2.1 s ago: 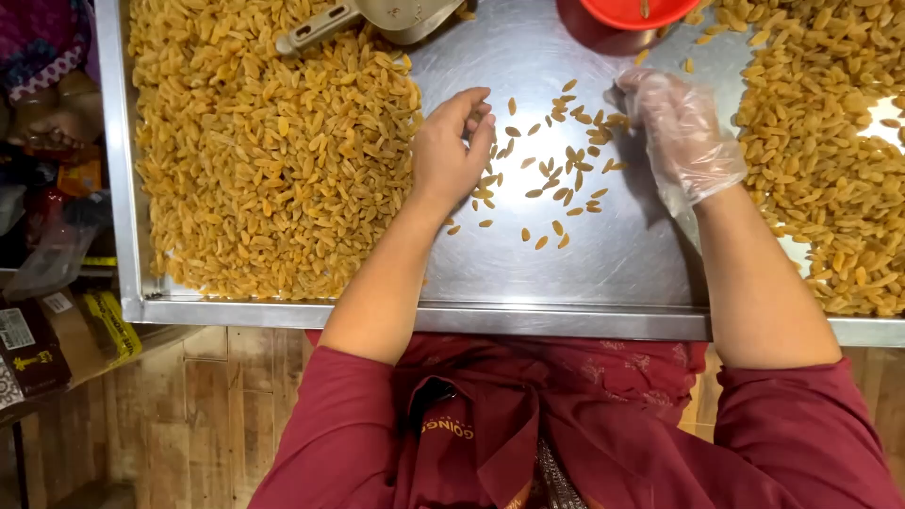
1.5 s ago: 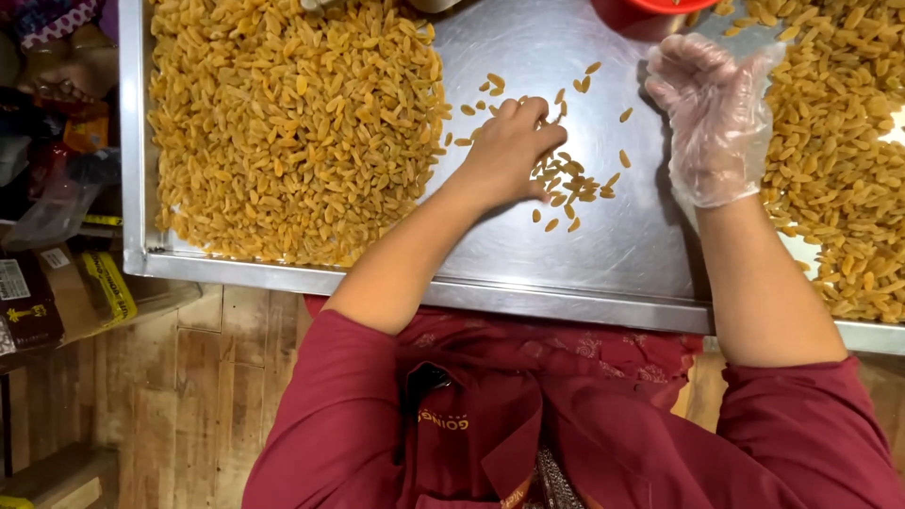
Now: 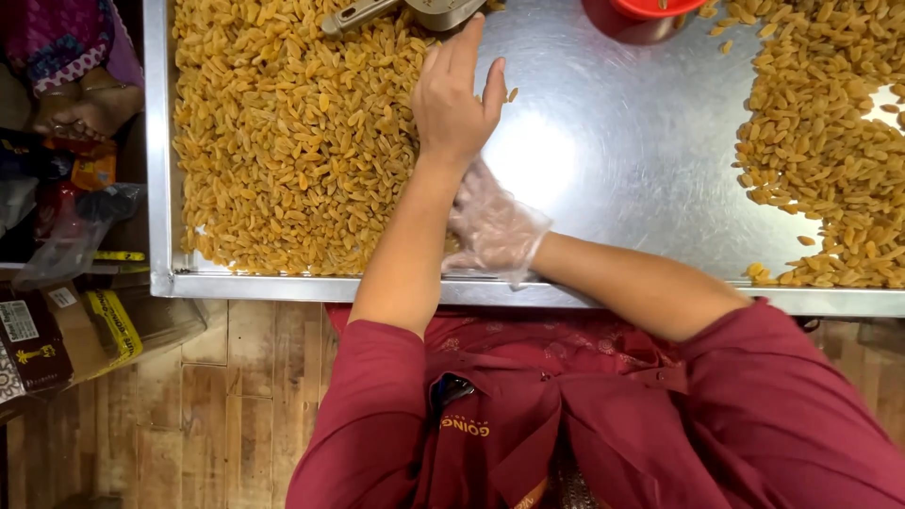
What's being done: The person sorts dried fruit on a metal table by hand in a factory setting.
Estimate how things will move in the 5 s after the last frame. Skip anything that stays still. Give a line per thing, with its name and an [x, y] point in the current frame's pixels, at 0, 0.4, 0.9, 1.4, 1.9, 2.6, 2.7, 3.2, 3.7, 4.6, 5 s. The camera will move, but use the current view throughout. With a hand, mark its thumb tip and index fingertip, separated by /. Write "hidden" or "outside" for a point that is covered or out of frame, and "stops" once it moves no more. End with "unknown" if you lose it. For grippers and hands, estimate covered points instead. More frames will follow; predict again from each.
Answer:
handful of golden raisins: hidden hidden hidden [850, 138] [718, 127] [597, 128] [600, 130] [597, 132] [597, 132] [597, 132] [539, 169]
left hand: [499, 58]/[477, 19] [509, 64]/[490, 21] [508, 75]/[494, 34] [513, 86]/[506, 50] [513, 91]/[506, 55] [557, 214]/[565, 111] [567, 239]/[596, 141] [550, 144]/[561, 134] [463, 82]/[481, 64] [528, 108]/[534, 65] [614, 267]/[639, 194]
right hand: [438, 273]/[426, 183] [485, 182]/[479, 98] [717, 149]/[785, 75] [821, 121]/[856, 103] [727, 87]/[736, 82] [706, 73]/[715, 31] [703, 67]/[709, 31] [682, 67]/[699, 34] [668, 32]/[646, 39] [730, 38]/[676, 33] [727, 33]/[665, 34]

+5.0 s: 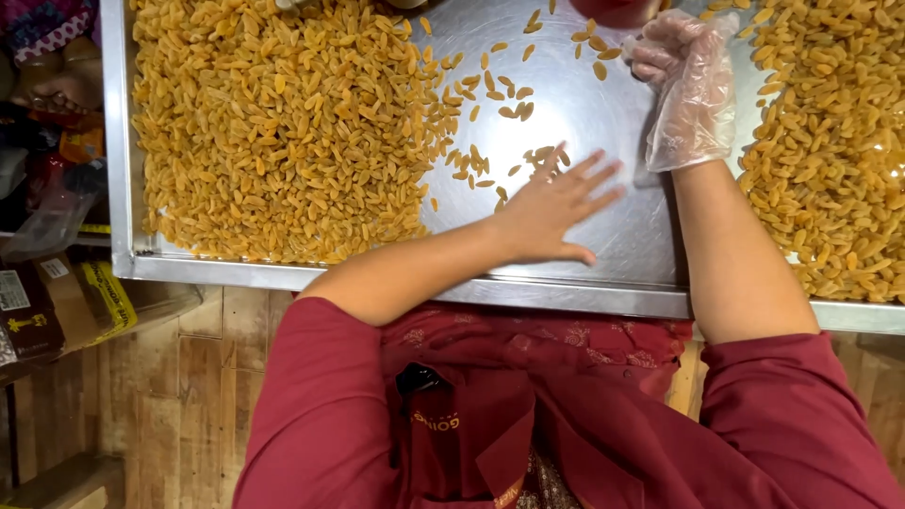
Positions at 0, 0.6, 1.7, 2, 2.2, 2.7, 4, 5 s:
handful of golden raisins: hidden hidden hidden hidden [871, 39] [661, 94] [589, 138] [589, 138]
left hand: [596, 268]/[627, 193] [573, 200]/[578, 117] [524, 120]/[490, 62] [526, 118]/[492, 63] [526, 125]/[498, 71] [513, 107]/[490, 65] [547, 151]/[551, 93] [466, 71]/[456, 30]
right hand: [728, 26]/[665, 23] [732, 20]/[666, 16] [839, 39]/outside [806, 66]/[837, 45] [847, 40]/[863, 23] [666, 57]/[673, 52] [758, 55]/[681, 56] [693, 71]/[602, 42]

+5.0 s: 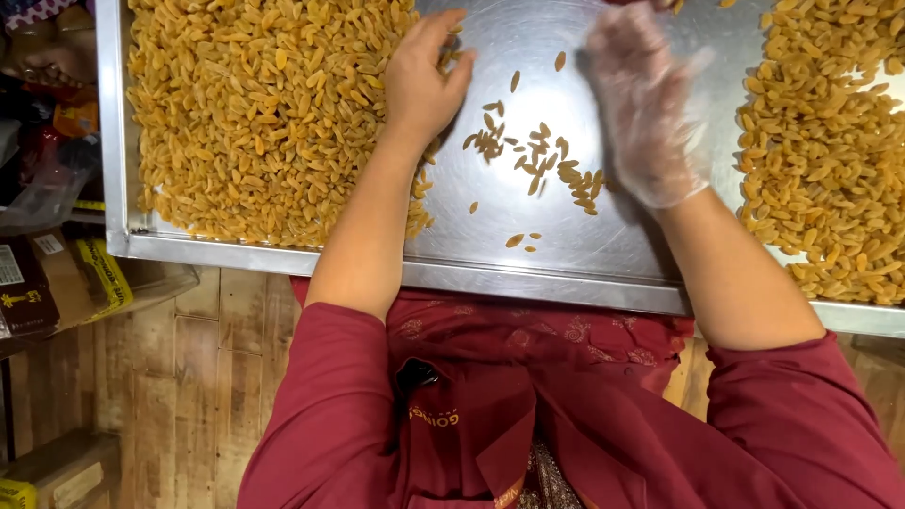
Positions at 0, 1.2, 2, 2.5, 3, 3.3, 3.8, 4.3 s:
handful of golden raisins: [542, 156] [541, 147] [561, 168] [561, 168] [548, 157] [458, 82] hidden hidden
left hand: [469, 55]/[459, 12] [577, 186]/[611, 165] [547, 110]/[549, 90] [542, 107]/[546, 103] [609, 274]/[653, 222] [511, 192]/[495, 105] [560, 206]/[549, 132] [521, 98]/[484, 24]
right hand: [703, 53]/[609, 23] [720, 2]/[681, 13] [716, 12]/[678, 9] [721, 15]/[687, 2] [720, 12]/[678, 8] [718, 11]/[672, 10] [717, 13]/[675, 7] [739, 4]/[678, 10]

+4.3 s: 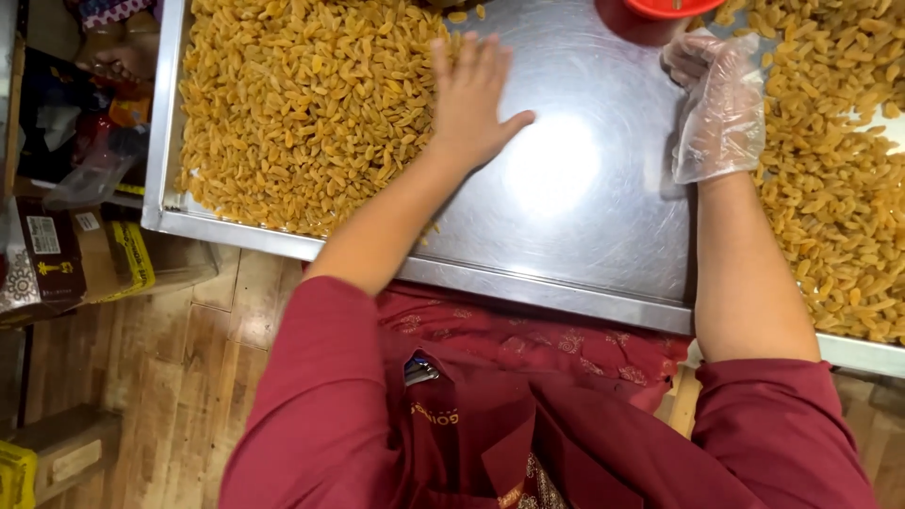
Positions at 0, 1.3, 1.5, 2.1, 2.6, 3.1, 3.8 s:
left hand: [536, 113]/[507, 42] [387, 77]/[375, 16] [343, 83]/[346, 63] [526, 196]/[525, 128] [412, 143]/[353, 77] [563, 170]/[558, 96] [514, 101]/[490, 54]
right hand: [746, 43]/[689, 44] [726, 47]/[684, 50] [728, 42]/[681, 51] [733, 44]/[686, 53] [728, 36]/[688, 56] [683, 63]/[754, 12] [801, 9]/[829, 44]

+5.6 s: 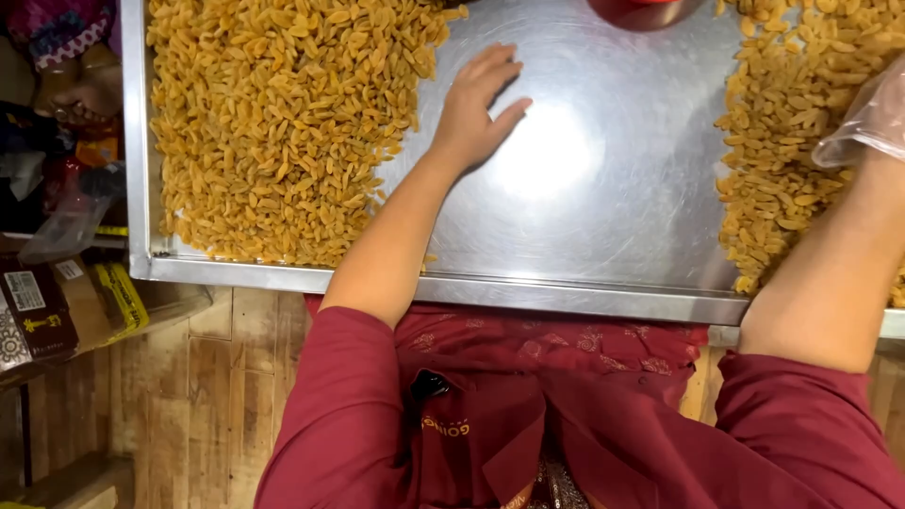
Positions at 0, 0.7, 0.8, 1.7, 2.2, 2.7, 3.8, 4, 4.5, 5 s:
handful of golden raisins: hidden [814, 76] [704, 102] [587, 135] [513, 131] [483, 127] hidden hidden hidden hidden
left hand: [530, 108]/[523, 70] [487, 68]/[473, 42] [489, 68]/[474, 41] [549, 170]/[556, 142] [457, 61]/[468, 27] [483, 62]/[472, 42] [460, 49]/[456, 27] [458, 48]/[453, 27] [468, 53]/[459, 33] [513, 82]/[520, 26]
right hand: [853, 61]/[904, 41] [800, 34]/[828, 15] [729, 53]/[724, 61] [676, 72]/[671, 57] [537, 214]/[536, 120] [477, 180]/[468, 124] [559, 221]/[546, 235] [519, 256]/[502, 252] [468, 230]/[444, 206] [526, 156]/[538, 58]

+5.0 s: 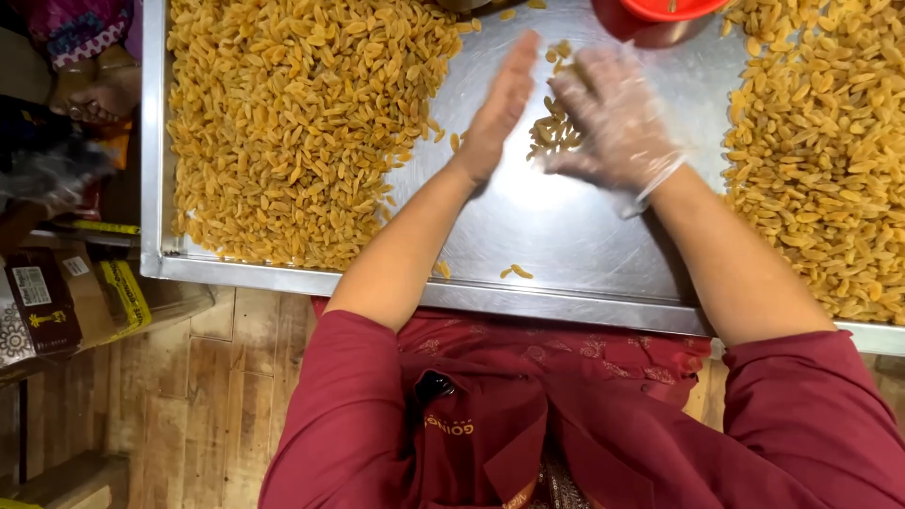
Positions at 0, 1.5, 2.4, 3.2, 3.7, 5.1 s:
handful of golden raisins: [556, 124] [599, 161] hidden hidden hidden hidden
left hand: [529, 95]/[536, 41] [498, 104]/[508, 100] [492, 72]/[426, 18] [430, 173]/[406, 106] [679, 201]/[702, 137] [522, 98]/[493, 47]
right hand: [539, 168]/[552, 72] [657, 80]/[661, 61] [666, 55]/[647, 50] [746, 4]/[681, 43] [798, 19]/[714, 10] [856, 57]/[871, 38]

